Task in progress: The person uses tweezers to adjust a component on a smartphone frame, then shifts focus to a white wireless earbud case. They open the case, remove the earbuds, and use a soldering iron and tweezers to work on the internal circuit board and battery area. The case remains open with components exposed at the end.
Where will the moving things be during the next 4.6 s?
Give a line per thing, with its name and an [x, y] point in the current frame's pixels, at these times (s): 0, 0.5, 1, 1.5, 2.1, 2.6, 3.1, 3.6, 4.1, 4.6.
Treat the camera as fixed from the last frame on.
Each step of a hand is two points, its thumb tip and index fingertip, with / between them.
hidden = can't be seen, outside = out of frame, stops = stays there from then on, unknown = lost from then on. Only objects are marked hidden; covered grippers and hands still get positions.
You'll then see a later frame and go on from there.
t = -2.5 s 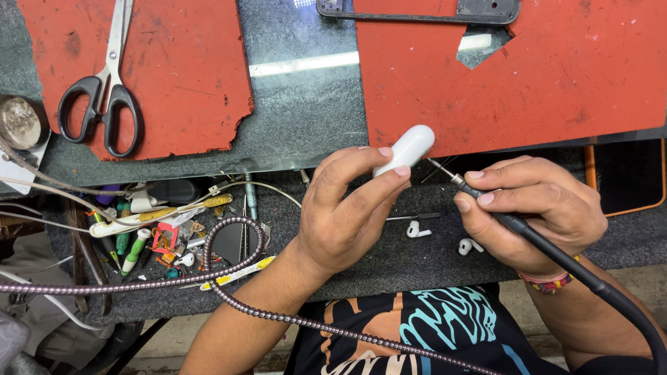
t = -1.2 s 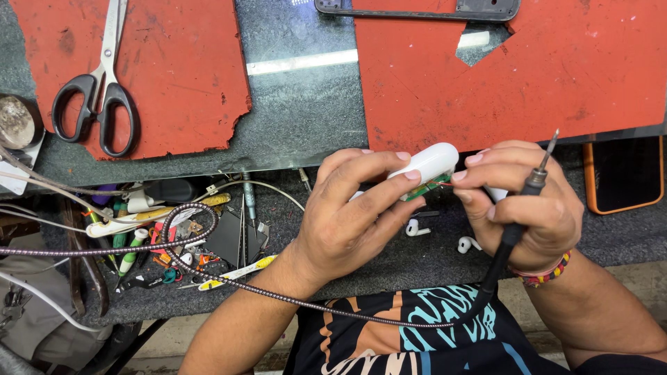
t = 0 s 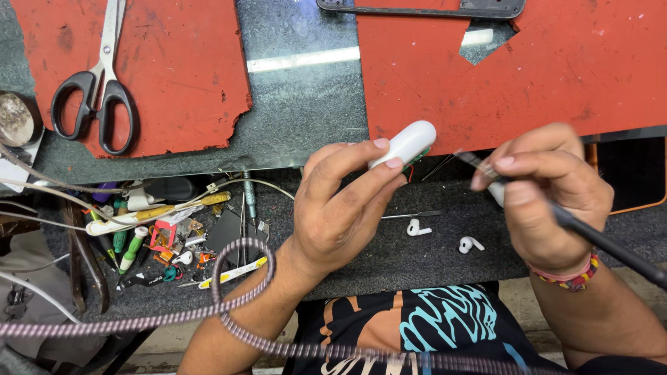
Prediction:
white earbud case with exposed circuit board: [406, 145] [411, 148] [415, 151] [416, 152] [417, 153] [417, 152] [399, 152] [410, 166] [415, 167] [396, 139]
black soldering iron: [563, 217] [546, 212] [546, 208] [545, 208] [545, 209] [550, 211] [560, 199] [525, 206] [515, 190] [523, 193]
left hand: [403, 181]/[396, 164] [398, 178]/[404, 168] [397, 183]/[408, 173] [395, 183]/[410, 175] [397, 182]/[411, 175] [398, 183]/[411, 174] [391, 192]/[366, 146] [367, 162]/[392, 147] [375, 160]/[415, 153] [374, 159]/[375, 129]
right hand: [521, 193]/[508, 171] [475, 188]/[501, 186] [479, 185]/[501, 177] [478, 184]/[499, 178] [477, 186]/[498, 183] [490, 184]/[508, 182] [530, 179]/[557, 159] [452, 188]/[492, 170] [447, 164]/[485, 153] [465, 164]/[492, 152]

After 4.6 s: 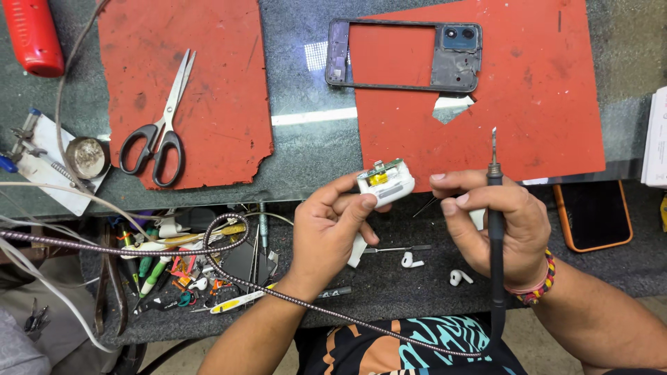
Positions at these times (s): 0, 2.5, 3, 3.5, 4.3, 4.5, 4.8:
metal tweezers: hidden hidden hidden hidden [440, 246] [458, 254] [489, 223]
right hand: [446, 204]/[467, 195] [434, 201]/[438, 185] [460, 197]/[469, 183] [445, 218]/[434, 206] [416, 240]/[415, 227] [431, 256]/[441, 248] [454, 217]/[481, 219]

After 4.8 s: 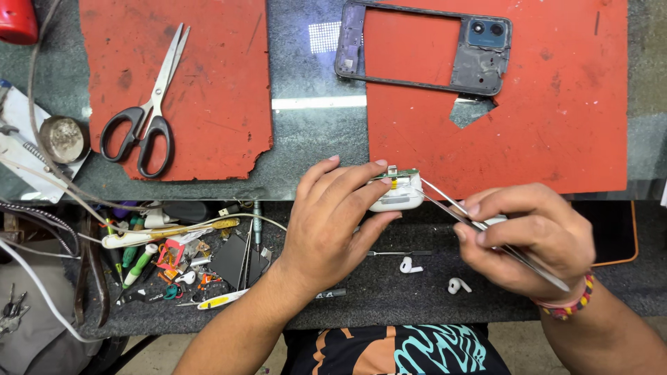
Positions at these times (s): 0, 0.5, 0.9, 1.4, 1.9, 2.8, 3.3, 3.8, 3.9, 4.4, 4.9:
white earbud case with exposed circuit board: [396, 191] [396, 190] [395, 190] [396, 191] [396, 196] [401, 198] [402, 198] [401, 200] [401, 201] [401, 206] [401, 207]
metal tweezers: [496, 239] [476, 234] [468, 228] [480, 221] [487, 226] [476, 238] [461, 238] [459, 241] [460, 242] [465, 242] [492, 226]
left hand: [394, 219]/[386, 181] [398, 219]/[386, 175] [399, 218]/[383, 170] [400, 220]/[381, 165] [400, 225]/[387, 169] [403, 226]/[389, 168] [403, 225]/[391, 165] [405, 230]/[386, 164] [404, 231]/[385, 167] [404, 237]/[383, 167] [401, 233]/[391, 173]
right hand: [459, 229]/[487, 234] [442, 225]/[466, 233] [435, 222]/[455, 230] [445, 216]/[470, 223] [450, 222]/[472, 229] [440, 225]/[462, 240] [429, 229]/[447, 239] [429, 244]/[445, 244] [430, 247]/[445, 245] [440, 245]/[459, 250] [463, 229]/[485, 236]

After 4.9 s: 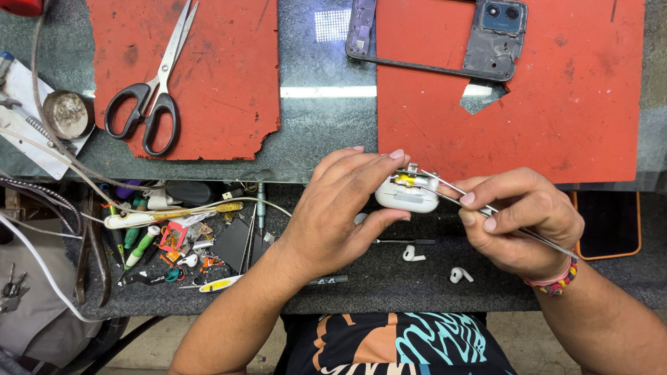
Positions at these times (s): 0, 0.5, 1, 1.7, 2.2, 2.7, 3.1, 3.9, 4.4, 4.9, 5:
white earbud case with exposed circuit board: [407, 193] [409, 195] [409, 189] [411, 195] [406, 184] [414, 199] [421, 210] [419, 207] [404, 192] [398, 184] [398, 184]
metal tweezers: [497, 215] [498, 222] [480, 230] [504, 232] [513, 226] [558, 234] [505, 239] [507, 217] [548, 223] [496, 234] [489, 233]
left hand: [405, 219]/[398, 157] [410, 226]/[395, 152] [416, 212]/[397, 150] [413, 223]/[388, 147] [409, 214]/[380, 145] [400, 209]/[402, 196] [416, 242]/[425, 235] [415, 234]/[398, 160] [401, 213]/[392, 151] stops
right hand: [468, 217]/[490, 224] [468, 222]/[489, 231] [446, 228]/[467, 232] [472, 227]/[499, 233] [478, 215]/[503, 219] [524, 205]/[510, 197] [444, 240]/[460, 210] [475, 210]/[467, 195] [632, 215]/[533, 217] [457, 221]/[486, 229] [452, 220]/[478, 230]

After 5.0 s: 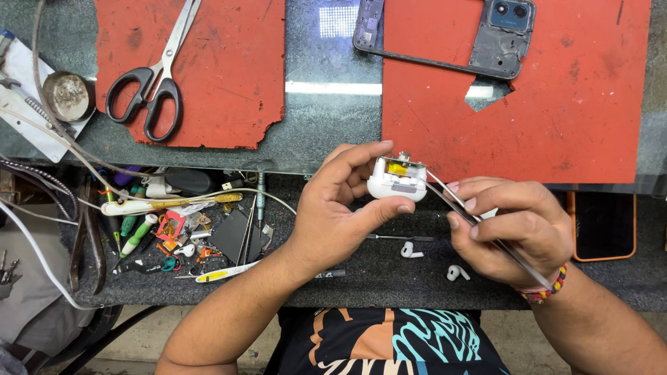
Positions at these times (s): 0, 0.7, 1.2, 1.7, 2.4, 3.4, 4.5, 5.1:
white earbud case with exposed circuit board: [398, 180] [404, 189] [405, 197] [406, 191] [410, 203] [408, 205] [410, 195] [417, 210]
metal tweezers: [488, 231] [476, 240] [481, 249] [476, 245] [487, 259] [487, 259] [475, 245] [503, 209]
left hand: [403, 205]/[391, 148] [409, 218]/[402, 157] [403, 221]/[404, 162] [400, 212]/[398, 162] [399, 221]/[405, 172] [390, 202]/[406, 171] [395, 196]/[399, 170] [398, 203]/[408, 180]
right hand: [451, 218]/[477, 229] [438, 223]/[459, 235] [440, 237]/[466, 249] [436, 239]/[455, 244] [447, 258]/[468, 266] [446, 249]/[472, 262] [433, 227]/[455, 233] [471, 213]/[498, 210]

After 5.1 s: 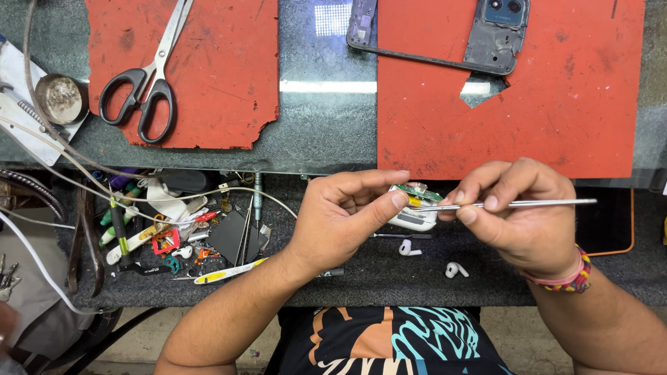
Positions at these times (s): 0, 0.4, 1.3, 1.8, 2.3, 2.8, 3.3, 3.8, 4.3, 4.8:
metal tweezers: [500, 205] [500, 200] [505, 199] [561, 208] [544, 204] [513, 218] [474, 231] [447, 221] [446, 229] [444, 235]
left hand: [395, 201]/[405, 178] [399, 205]/[409, 183] [404, 218]/[414, 194] [403, 214]/[407, 190] [399, 210]/[402, 188] [401, 209]/[403, 190] [401, 211]/[404, 189] [406, 213]/[408, 191] [408, 215]/[407, 191] [407, 214]/[413, 188]
right hand: [469, 210]/[495, 207] [471, 209]/[495, 199] [472, 201]/[498, 200] [526, 197]/[500, 205] [506, 194]/[482, 197] [477, 212]/[450, 219] [447, 230]/[433, 226] [418, 223]/[425, 199] [416, 213]/[422, 199] [422, 210]/[432, 202]

